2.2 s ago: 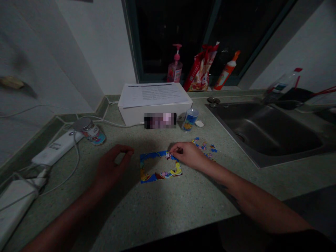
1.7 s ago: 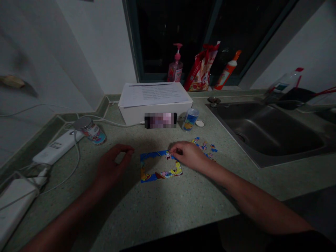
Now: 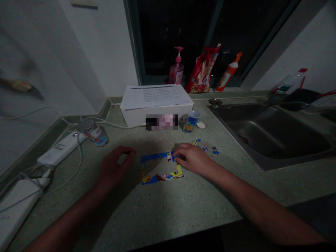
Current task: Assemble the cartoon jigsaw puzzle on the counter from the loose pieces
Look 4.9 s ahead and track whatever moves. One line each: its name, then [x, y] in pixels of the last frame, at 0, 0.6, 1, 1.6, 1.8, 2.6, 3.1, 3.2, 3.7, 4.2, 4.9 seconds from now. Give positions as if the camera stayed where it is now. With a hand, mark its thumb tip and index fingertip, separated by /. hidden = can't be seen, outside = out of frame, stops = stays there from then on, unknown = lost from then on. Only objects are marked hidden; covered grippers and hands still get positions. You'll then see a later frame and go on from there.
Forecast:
right hand: [176, 158]/[173, 158] [174, 159]/[172, 161] [176, 154]/[173, 157] [179, 147]/[177, 148] [180, 146]/[179, 148] [176, 155]/[172, 157] [186, 140]/[183, 142] [190, 137]/[186, 139] [200, 135]/[197, 136] [199, 144]/[196, 146] [208, 143]/[205, 145]

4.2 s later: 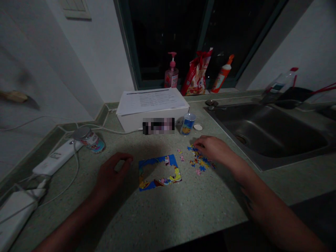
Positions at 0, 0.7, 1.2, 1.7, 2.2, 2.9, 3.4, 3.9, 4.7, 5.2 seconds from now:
right hand: [197, 146]/[193, 148] [205, 145]/[202, 147] [208, 147]/[208, 149] [208, 147]/[207, 149] [208, 147]/[206, 149] [201, 152]/[198, 152] [203, 151]/[197, 149] [200, 152]/[197, 151] stops

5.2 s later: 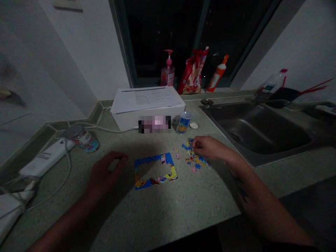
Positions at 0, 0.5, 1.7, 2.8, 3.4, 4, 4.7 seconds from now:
yellow puzzle piece: [193, 148] [188, 147] [164, 167] stops
right hand: [195, 150]/[193, 150] [188, 148]/[188, 147] [166, 164]/[163, 164] [166, 164]/[163, 165] [167, 162]/[164, 163] [195, 135]/[193, 135] [193, 142]/[191, 144]

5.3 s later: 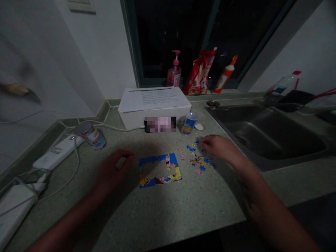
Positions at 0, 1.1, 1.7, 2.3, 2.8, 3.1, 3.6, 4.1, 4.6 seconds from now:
right hand: [204, 144]/[201, 147] [198, 154]/[196, 156] [197, 155]/[195, 158] [195, 155]/[193, 157] [195, 156]/[193, 158] [194, 158]/[193, 160] [193, 157]/[190, 157] stops

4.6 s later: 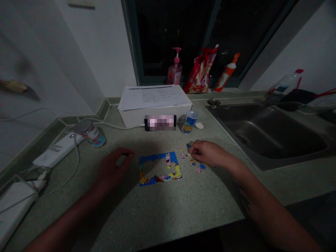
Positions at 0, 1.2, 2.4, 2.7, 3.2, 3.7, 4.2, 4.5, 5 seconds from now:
right hand: [194, 155]/[191, 156] [193, 155]/[188, 155] [193, 154]/[186, 154] [195, 154]/[190, 155] [207, 145]/[203, 146] [200, 145]/[195, 143] [197, 145]/[191, 143] stops

